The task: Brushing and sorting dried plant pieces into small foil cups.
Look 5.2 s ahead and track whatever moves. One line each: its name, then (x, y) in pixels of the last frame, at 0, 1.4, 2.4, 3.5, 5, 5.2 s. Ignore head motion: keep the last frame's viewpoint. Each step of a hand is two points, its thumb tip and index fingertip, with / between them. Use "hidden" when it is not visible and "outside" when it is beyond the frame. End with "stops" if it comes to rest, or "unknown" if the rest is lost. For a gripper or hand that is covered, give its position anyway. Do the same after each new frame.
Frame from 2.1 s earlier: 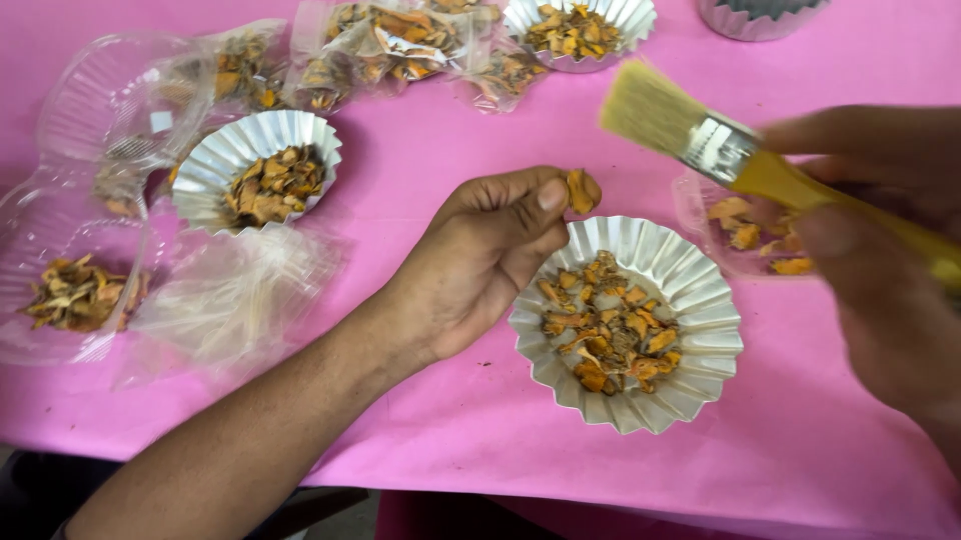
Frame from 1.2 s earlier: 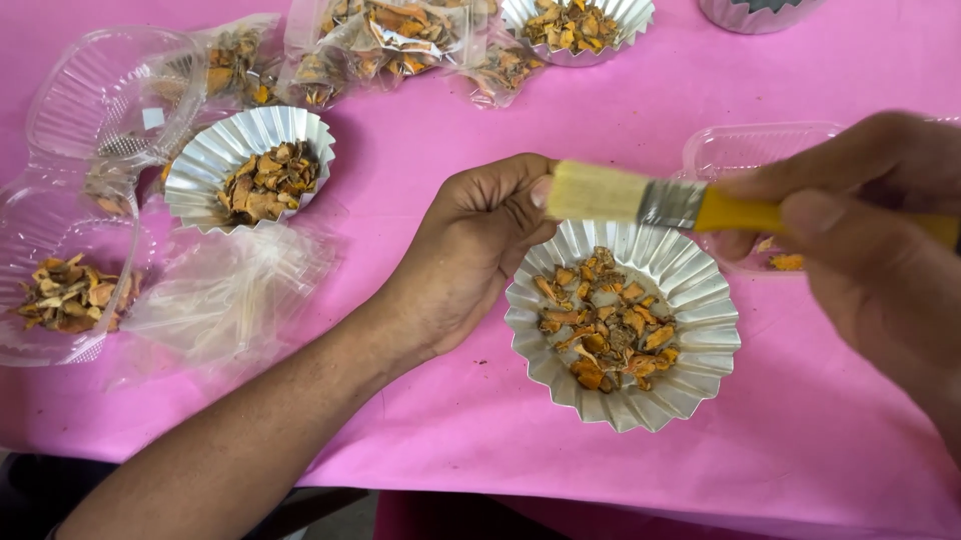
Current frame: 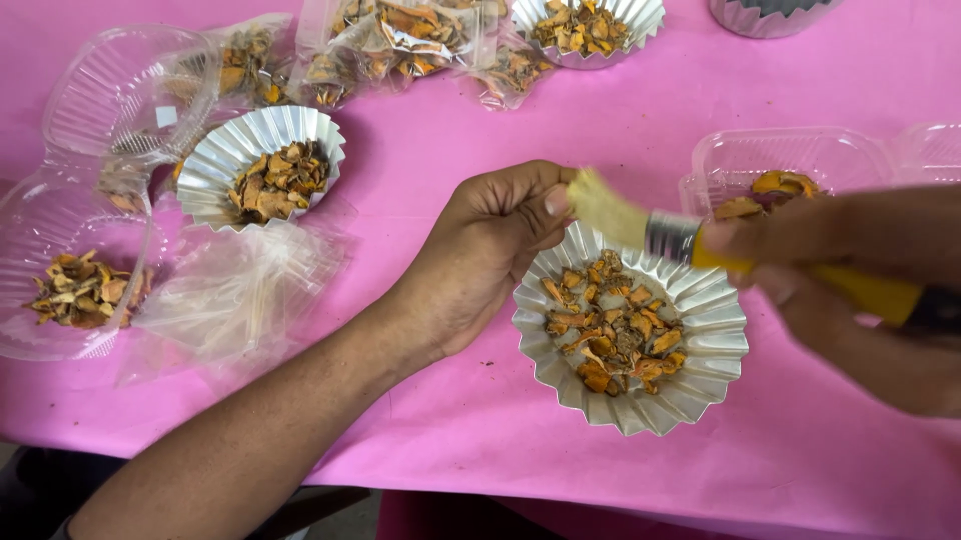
yellow-handled paintbrush: (724, 252) (769, 154) (716, 184) (842, 203) (657, 290) (676, 291)
rounded orange dried slice: (572, 183) (701, 214) hidden hidden hidden hidden
small brownish dried slice: hidden hidden (647, 226) (612, 230) (548, 161) (549, 161)
left hand: (571, 199)/(601, 210) (636, 294)/(651, 290) (629, 236)/(639, 246) (607, 243)/(611, 270) (543, 169)/(570, 168) (547, 174)/(574, 172)
right hand: (799, 258)/(727, 239) (739, 203)/(720, 203) (624, 284)/(663, 202) (865, 253)/(843, 150) (691, 344)/(663, 316) (707, 351)/(680, 318)

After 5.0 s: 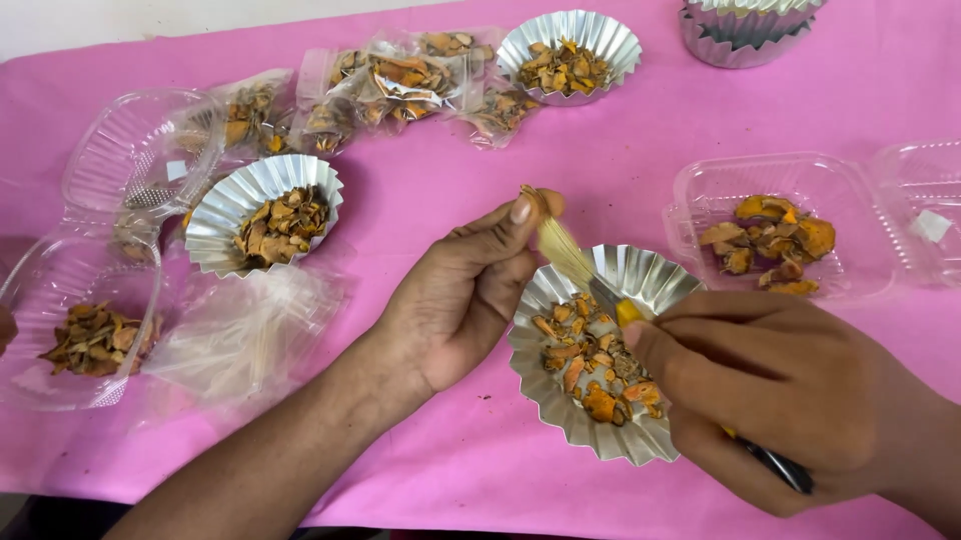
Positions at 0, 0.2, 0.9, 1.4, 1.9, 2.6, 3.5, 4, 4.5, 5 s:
yellow-handled paintbrush: (638, 322) (655, 323) (705, 215) (674, 253) (672, 258) (710, 303) (673, 269) (653, 252) (829, 153) (743, 202)
small brownish dried slice: (533, 199) (534, 199) (624, 309) (625, 291) hidden hidden (584, 235) (614, 279) hidden hidden
left hand: (528, 208)/(555, 205) (533, 212)/(559, 209) (624, 313)/(611, 316) (615, 292)/(617, 316) (614, 301)/(646, 296) (555, 233)/(587, 238) (566, 247)/(585, 262) (605, 292)/(615, 310) (565, 391)/(595, 380) (583, 385)/(604, 380)
right hand: (674, 374)/(645, 347) (688, 381)/(659, 350) (681, 272)/(655, 243) (648, 293)/(641, 290) (638, 307)/(630, 285) (764, 319)/(721, 294) unknown

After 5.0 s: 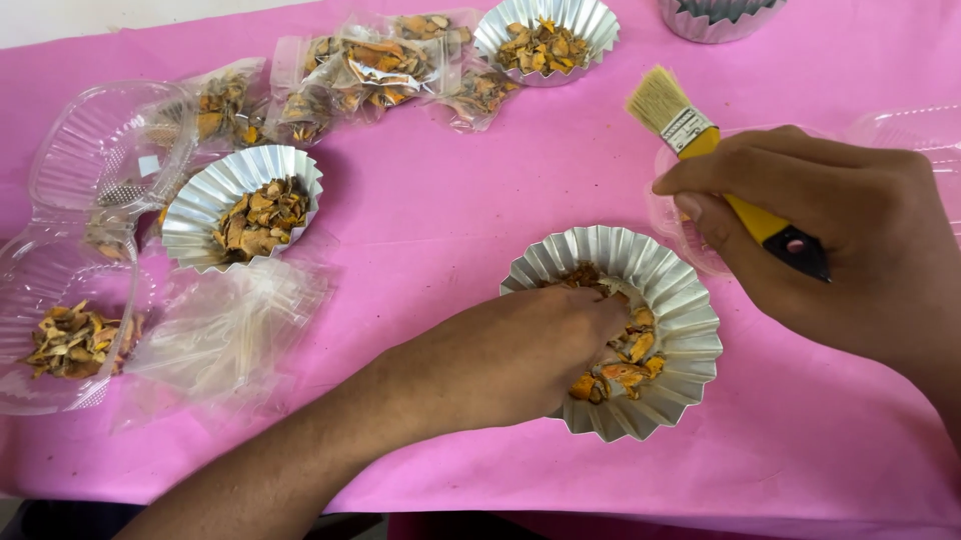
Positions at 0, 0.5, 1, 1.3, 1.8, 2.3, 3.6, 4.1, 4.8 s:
yellow-handled paintbrush: (721, 170) (655, 215) (657, 224) (688, 217) (779, 245) (735, 284) (732, 268) (628, 211) (652, 209)
brown and orange dried slice: hidden (601, 252) (598, 249) (597, 247) (587, 237) (569, 231) (574, 232) (580, 243) (590, 261)
left hand: (571, 363)/(592, 357) (583, 257)/(610, 261) (595, 256)/(648, 245) (580, 257)/(609, 241) (572, 241)/(589, 239) (563, 231)/(578, 238) (564, 236)/(580, 247) (586, 250)/(551, 292) (564, 254)/(581, 288)
right hand: (702, 190)/(669, 198) (602, 303)/(611, 233) (641, 269)/(620, 237) (676, 256)/(645, 217) (842, 264)/(757, 212) (821, 277)/(744, 235) (801, 246)/(727, 252) (581, 292)/(585, 237) (635, 250)/(609, 199)

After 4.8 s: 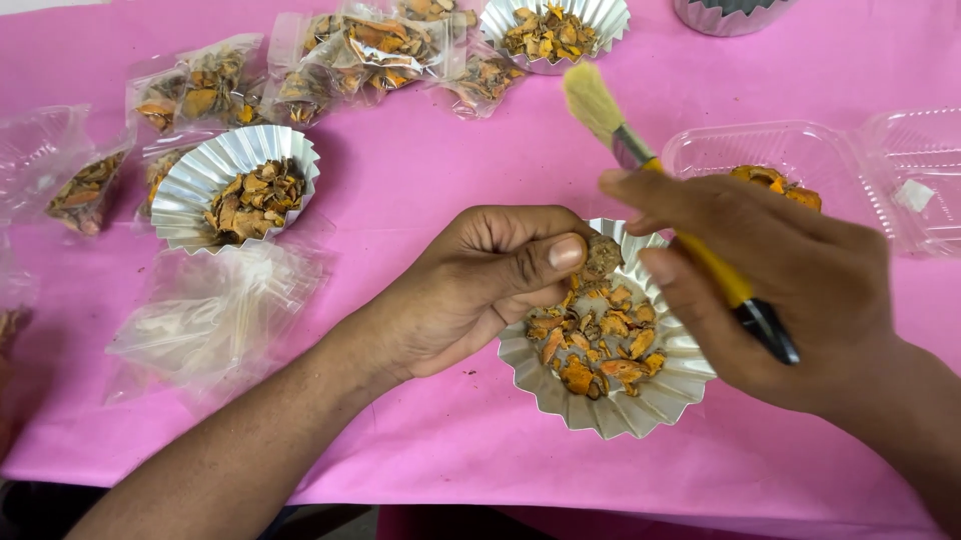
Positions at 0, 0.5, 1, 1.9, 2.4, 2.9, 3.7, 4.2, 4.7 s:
yellow-handled paintbrush: (668, 202) (658, 223) (761, 243) (717, 279) (650, 209) (843, 121) (677, 211) (667, 217) (654, 226)
brown and orange dried slice: (601, 255) (606, 251) (582, 235) (563, 213) (611, 248) hidden hidden hidden hidden
left hand: (574, 247)/(589, 284) (586, 240)/(608, 272) (568, 233)/(607, 223) (555, 216)/(589, 199) (598, 246)/(625, 280) (586, 332)/(558, 333) (594, 252)/(592, 278) (604, 252)/(601, 279) (593, 261)/(636, 275)
right hand: (647, 246)/(622, 191) (606, 264)/(615, 239) (911, 243)/(839, 178) (793, 267)/(715, 256) (619, 260)/(616, 238) (788, 163)/(800, 154) (619, 310)/(635, 232) (607, 294)/(619, 232) (602, 306)/(610, 230)

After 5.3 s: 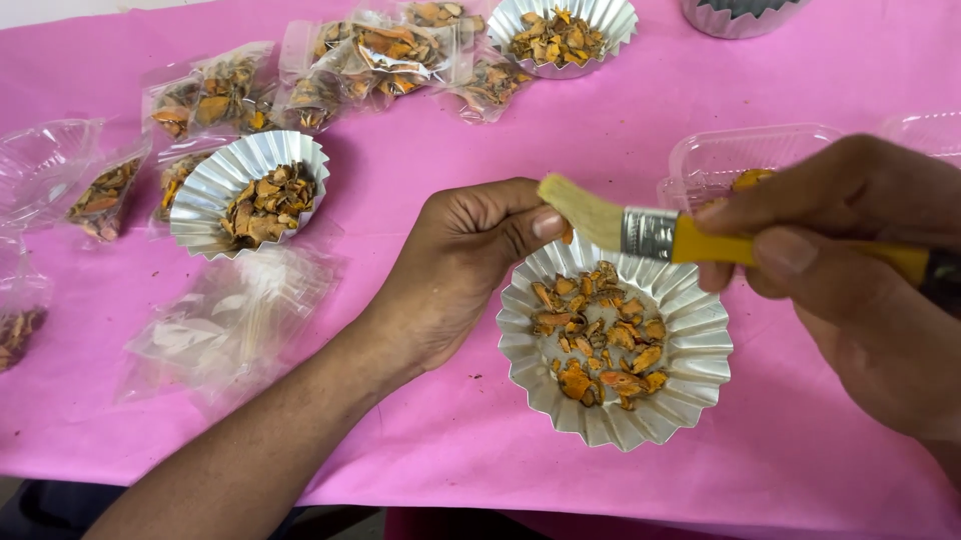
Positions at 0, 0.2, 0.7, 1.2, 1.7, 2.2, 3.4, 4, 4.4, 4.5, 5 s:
yellow-handled paintbrush: (718, 243) (753, 203) (739, 228) (729, 270) (734, 262) (648, 214) (794, 175) (734, 235) (723, 284) (770, 177) (812, 98)
bright orange dried slice: (566, 231) (563, 215) (550, 199) (551, 198) (567, 222) (596, 240) (571, 223) (556, 207) (556, 198) (568, 207) (731, 177)
left hand: (563, 220)/(593, 219) (555, 216)/(589, 208) (541, 207)/(571, 193) (542, 206)/(573, 199) (569, 230)/(589, 238) (598, 253)/(596, 269) (557, 229)/(591, 221) (545, 209)/(563, 216) (545, 209)/(573, 200) (559, 216)/(586, 211) (590, 296)/(599, 288)
right hand: (784, 233)/(739, 212) (802, 220)/(748, 198) (800, 248)/(744, 212) (800, 277)/(737, 250) (813, 251)/(764, 233) (593, 293)/(603, 227) (869, 156)/(817, 151) (800, 255)/(740, 226) (814, 255)/(749, 242) (818, 200)/(753, 202) (763, 172)/(762, 162)

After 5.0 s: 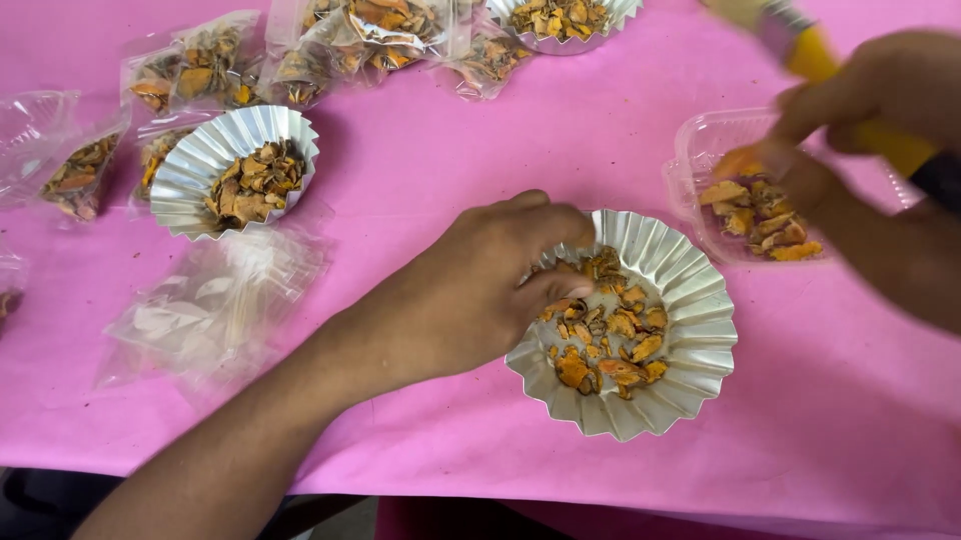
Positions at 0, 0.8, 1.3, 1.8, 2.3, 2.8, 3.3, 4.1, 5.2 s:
yellow-handled paintbrush: (829, 78) (747, 153) (672, 190) (695, 181) (768, 193) (743, 218) (704, 268) (660, 198) (754, 204)
yellow-orange dried slice: hidden hidden (614, 236) (593, 224) (562, 175) (548, 175) (551, 182) (603, 245) (554, 173)
left hand: (588, 285)/(597, 277) (596, 293)/(615, 311) (596, 233)/(623, 250) (572, 231)/(611, 227) (545, 187)/(590, 166) (539, 185)/(568, 166) (540, 189)/(560, 189) (589, 242)/(633, 249) (546, 186)/(580, 174)
right hand: (773, 157)/(773, 146) (712, 199)/(691, 199) (624, 256)/(635, 220) (685, 228)/(659, 177) (836, 216)/(748, 185) (842, 231)/(753, 192) (780, 249)/(705, 236) (606, 272)/(619, 209) (870, 220)/(783, 189)

